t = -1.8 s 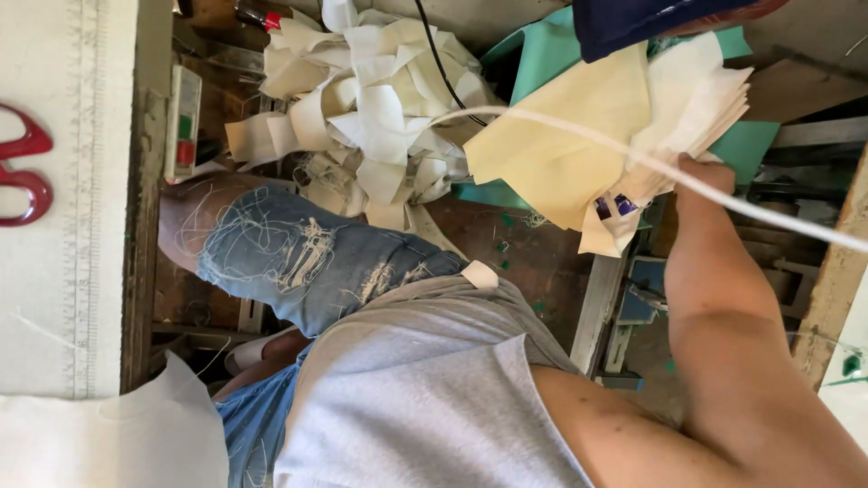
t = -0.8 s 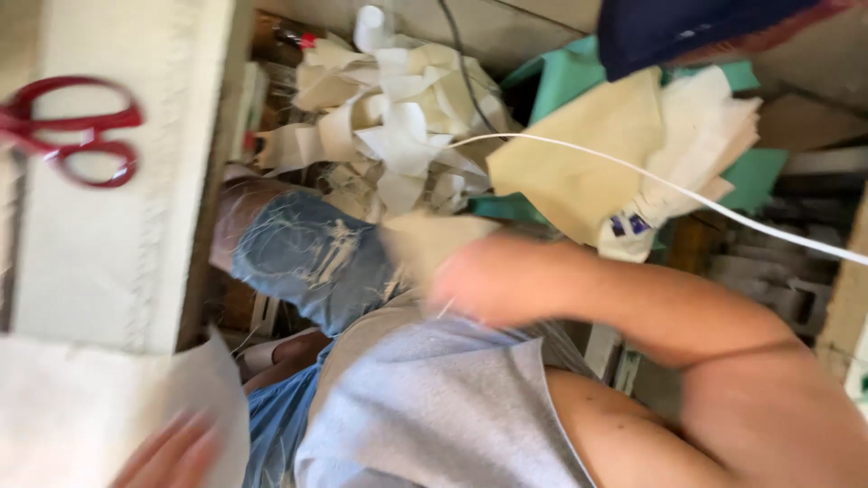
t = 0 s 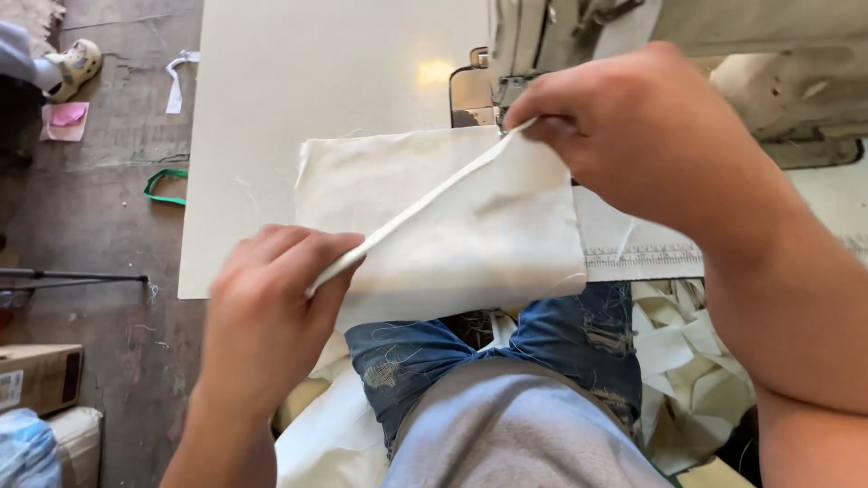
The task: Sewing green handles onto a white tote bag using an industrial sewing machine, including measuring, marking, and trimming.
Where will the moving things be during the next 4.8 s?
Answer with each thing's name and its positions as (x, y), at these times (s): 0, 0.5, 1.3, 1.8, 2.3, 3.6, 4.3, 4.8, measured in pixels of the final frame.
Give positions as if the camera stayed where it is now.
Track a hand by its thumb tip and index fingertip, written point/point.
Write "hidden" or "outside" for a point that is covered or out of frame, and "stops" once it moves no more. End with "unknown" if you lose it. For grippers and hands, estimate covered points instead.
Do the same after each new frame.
small white fabric pocket piece: (420, 203) (458, 267) (472, 266) (484, 253) (501, 246) (526, 240) (522, 211) (495, 221)
left hand: (355, 266)/(362, 256) (433, 360)/(429, 332) (440, 269)/(455, 262) (435, 256)/(442, 249) (497, 256)/(490, 254) (499, 214)/(488, 216) (492, 289)/(489, 263) (479, 248)/(430, 168)
right hand: (547, 132)/(522, 131) (525, 211)/(534, 206) (516, 259)/(514, 244) (568, 186)/(557, 202) (533, 232)/(536, 195) (579, 208)/(581, 190) (639, 184)/(557, 182) (534, 233)/(539, 210)

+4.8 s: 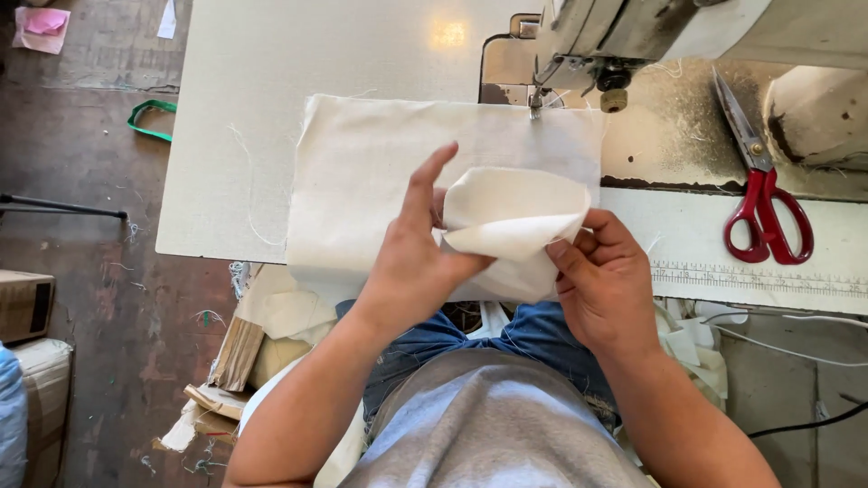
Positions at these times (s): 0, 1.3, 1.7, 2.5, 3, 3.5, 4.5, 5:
small white fabric pocket piece: (515, 224) (513, 237) (530, 248) (557, 289) (565, 291) (580, 302) (472, 258) (487, 217)
red-handled scissors: (761, 176) (761, 176) (761, 176) (755, 234) (655, 336) (688, 299) (768, 170) (768, 170)
left hand: (496, 254)/(453, 156) (466, 189)/(470, 190) (555, 239)/(556, 194) (586, 244)/(583, 244) (589, 247)/(594, 244) (596, 275)/(606, 237) (376, 205)/(387, 199) (417, 174)/(409, 160)
right hand: (554, 241)/(563, 217) (590, 218)/(590, 209) (558, 233)/(561, 222) (740, 281)/(753, 299) (631, 404)/(694, 391) (661, 344)/(697, 351) (557, 230)/(572, 220) (539, 169)/(556, 153)

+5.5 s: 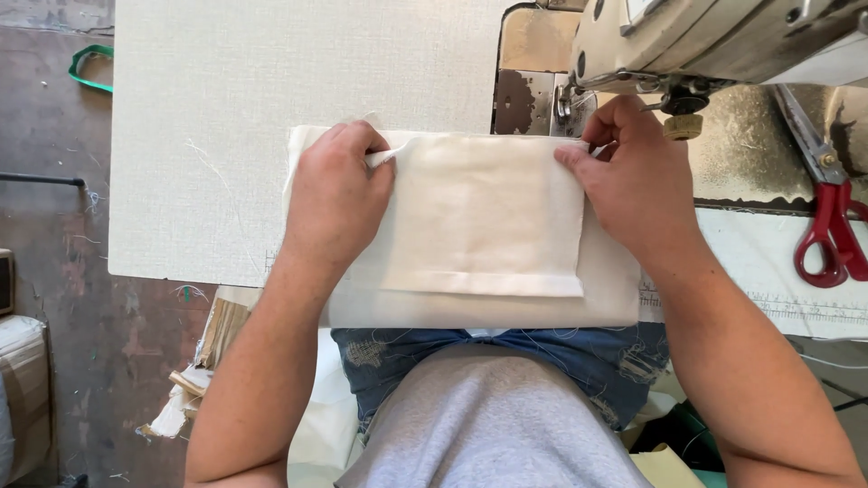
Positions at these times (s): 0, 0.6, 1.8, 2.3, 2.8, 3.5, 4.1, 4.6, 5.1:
small white fabric pocket piece: (481, 214) (456, 211) (472, 155) stops
green handle strap: hidden hidden hidden hidden hidden outside (707, 417) (551, 389) (558, 340)
left hand: (382, 161)/(381, 154) (516, 207)/(527, 175) (300, 143)/(246, 86) (254, 151)/(222, 150) (213, 186)/(217, 190) outside (489, 461)/(495, 434) (498, 377)/(467, 374) (518, 289)/(503, 282)
right hand: (564, 154)/(590, 143) (561, 149)/(599, 138) (568, 177)/(580, 122) unknown

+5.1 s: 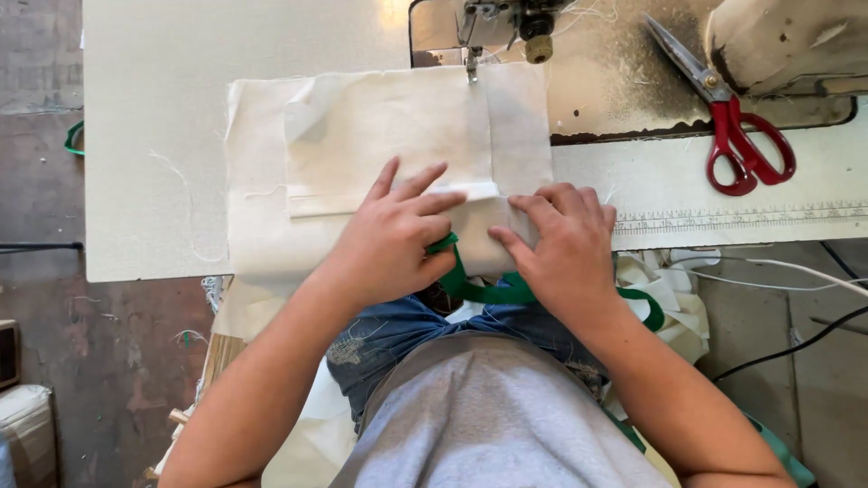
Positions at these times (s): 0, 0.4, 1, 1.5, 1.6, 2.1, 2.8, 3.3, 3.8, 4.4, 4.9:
small white fabric pocket piece: (389, 142) (389, 142) (389, 142) (389, 142) (389, 142) (389, 142) (389, 142) (389, 142) (339, 147) stops
large white tote bag panel: (325, 233) (325, 233) (325, 233) (325, 233) (325, 233) (325, 233) (325, 233) (325, 233) (410, 226) (412, 222) (401, 228)
green handle strap: (488, 290) (521, 289) (471, 248) (506, 244) (505, 238) (473, 218) (473, 216) (476, 213) (478, 214) (481, 216) (482, 232)
left hand: (444, 250)/(431, 246) (445, 247)/(441, 241) (433, 186)/(436, 188) (455, 77)/(458, 74) (459, 77)/(461, 74) (455, 89)/(456, 87) (455, 90)/(456, 86) (473, 151)/(465, 93) (471, 151)/(460, 97) (471, 152)/(461, 103) (477, 176)/(463, 106)
right hand: (496, 231)/(514, 202) (658, 161)/(653, 153) (484, 271)/(483, 226) (488, 164)/(470, 161) (484, 150)/(477, 156) (472, 177)/(456, 166) (478, 179)/(466, 159) (483, 183)/(470, 134) (484, 180)/(468, 130) (484, 180)/(469, 134) (674, 113)/(683, 76)

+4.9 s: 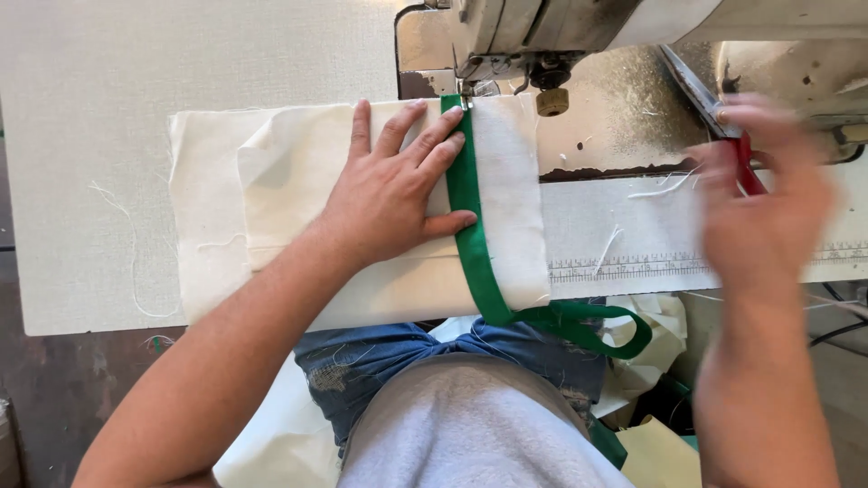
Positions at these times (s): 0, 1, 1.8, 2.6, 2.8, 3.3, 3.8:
small white fabric pocket piece: (319, 183) (319, 165) (324, 146) (323, 144) (320, 145) (323, 163) (312, 128)
large white tote bag panel: (393, 278) (387, 271) (390, 288) (396, 288) (399, 292) (391, 287) (379, 252)
green handle strap: (481, 278) (482, 275) (465, 316) (474, 282) (474, 269) (471, 234) (469, 219)
left hand: (477, 217)/(462, 134) (479, 205)/(465, 117) (467, 194)/(467, 132) (480, 213)/(465, 132) (484, 221)/(467, 132) (475, 225)/(463, 137) (473, 175)/(461, 84)
right hand: (697, 160)/(713, 124) (555, 337)/(554, 312) (466, 464)/(466, 445) (478, 362)/(489, 374) (487, 358)/(499, 349) (476, 306)/(478, 258) (471, 257)/(472, 207)

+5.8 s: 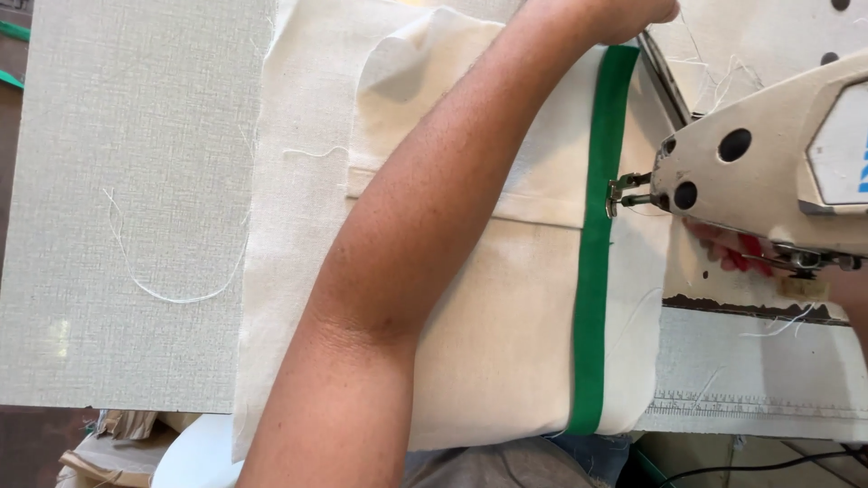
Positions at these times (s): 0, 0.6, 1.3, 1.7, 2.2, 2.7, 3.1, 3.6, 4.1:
small white fabric pocket piece: (427, 115) (427, 115) (427, 115) (427, 115) (427, 115) (427, 115) (427, 115) (427, 115) (397, 66)
large white tote bag panel: (488, 285) (488, 285) (488, 285) (488, 285) (488, 285) (488, 285) (488, 285) (471, 282) (420, 280)
red-handled scissors: (712, 233) (816, 257) outside stops
green handle strap: (594, 264) (594, 264) (524, 285) (532, 304) (529, 299) (527, 297) (537, 289) (542, 280) (544, 275)
right hand: (725, 208)/(725, 218) (782, 272)/(790, 270) (722, 318)/(709, 312) (653, 315)/(653, 288) (712, 330)/(705, 333) (673, 427)/(669, 402) (594, 449)/(604, 391) (630, 422)/(602, 389) (605, 420)/(613, 379)

